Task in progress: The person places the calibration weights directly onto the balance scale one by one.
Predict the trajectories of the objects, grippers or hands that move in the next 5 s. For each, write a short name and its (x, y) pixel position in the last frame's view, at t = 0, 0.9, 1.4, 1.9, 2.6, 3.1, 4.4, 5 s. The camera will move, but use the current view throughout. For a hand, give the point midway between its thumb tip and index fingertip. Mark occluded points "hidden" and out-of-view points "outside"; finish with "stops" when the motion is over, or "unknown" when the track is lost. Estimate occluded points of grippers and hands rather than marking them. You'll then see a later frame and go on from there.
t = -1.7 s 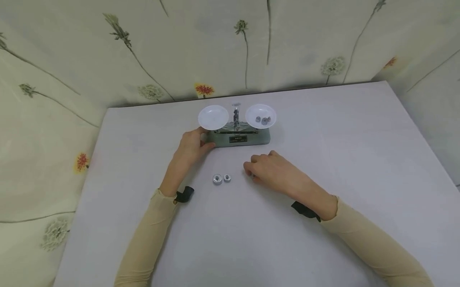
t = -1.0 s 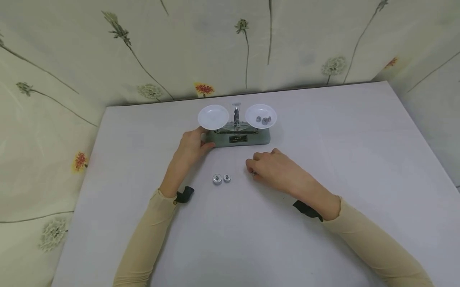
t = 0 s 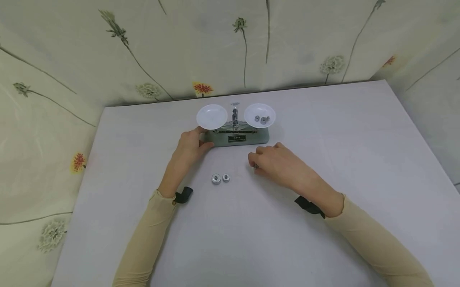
small silver calibration weight: (255, 166) (256, 162) (257, 159) (259, 153) (260, 144) (263, 133) (275, 117) (275, 114)
right hand: (263, 169) (264, 166) (265, 162) (266, 156) (268, 148) (271, 138) (281, 121) (282, 119)

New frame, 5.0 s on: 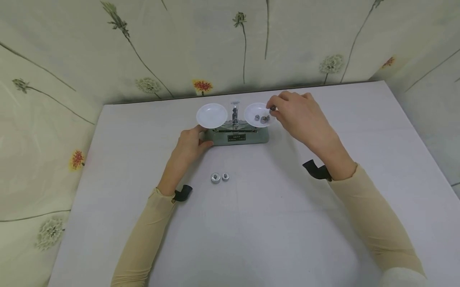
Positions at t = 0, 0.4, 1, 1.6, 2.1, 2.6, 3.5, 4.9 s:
right hand: (280, 113) (276, 110) (274, 108) (275, 107) (276, 108) (275, 110) (254, 137) (233, 173)

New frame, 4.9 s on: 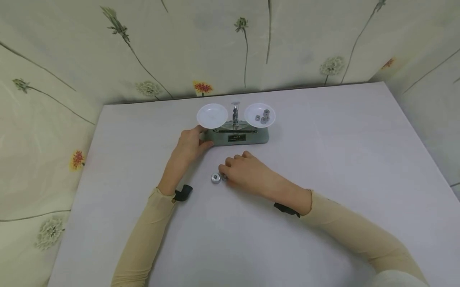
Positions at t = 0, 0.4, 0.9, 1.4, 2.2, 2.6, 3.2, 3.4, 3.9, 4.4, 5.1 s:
medium silver calibration weight: (225, 176) (224, 176) (229, 169) (228, 166) (230, 154) (230, 151) (227, 141) (226, 137) (221, 128) (218, 121) (215, 116)
right hand: (235, 176) (235, 175) (240, 168) (239, 166) (239, 156) (239, 153) (237, 144) (237, 141) (230, 131) (228, 123) (225, 119)

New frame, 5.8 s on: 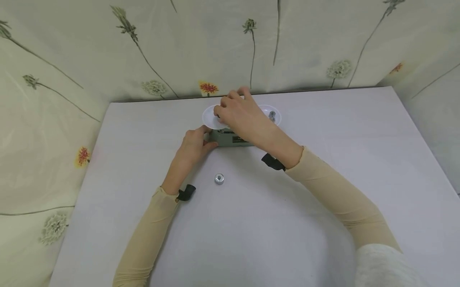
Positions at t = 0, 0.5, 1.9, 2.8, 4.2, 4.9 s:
large silver calibration weight: (219, 179) (219, 179) (219, 179) (218, 178) (220, 169) (222, 150)
right hand: (233, 120) (234, 118) (232, 155) (228, 179) (232, 172) (234, 154)

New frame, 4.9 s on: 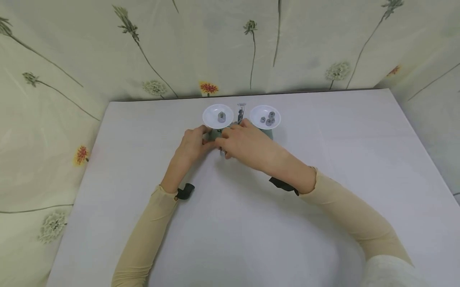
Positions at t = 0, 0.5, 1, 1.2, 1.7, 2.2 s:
large silver calibration weight: (223, 151) (223, 142) (215, 127) (212, 122) (211, 119) (213, 122)
right hand: (234, 154) (234, 145) (226, 130) (223, 125) stops

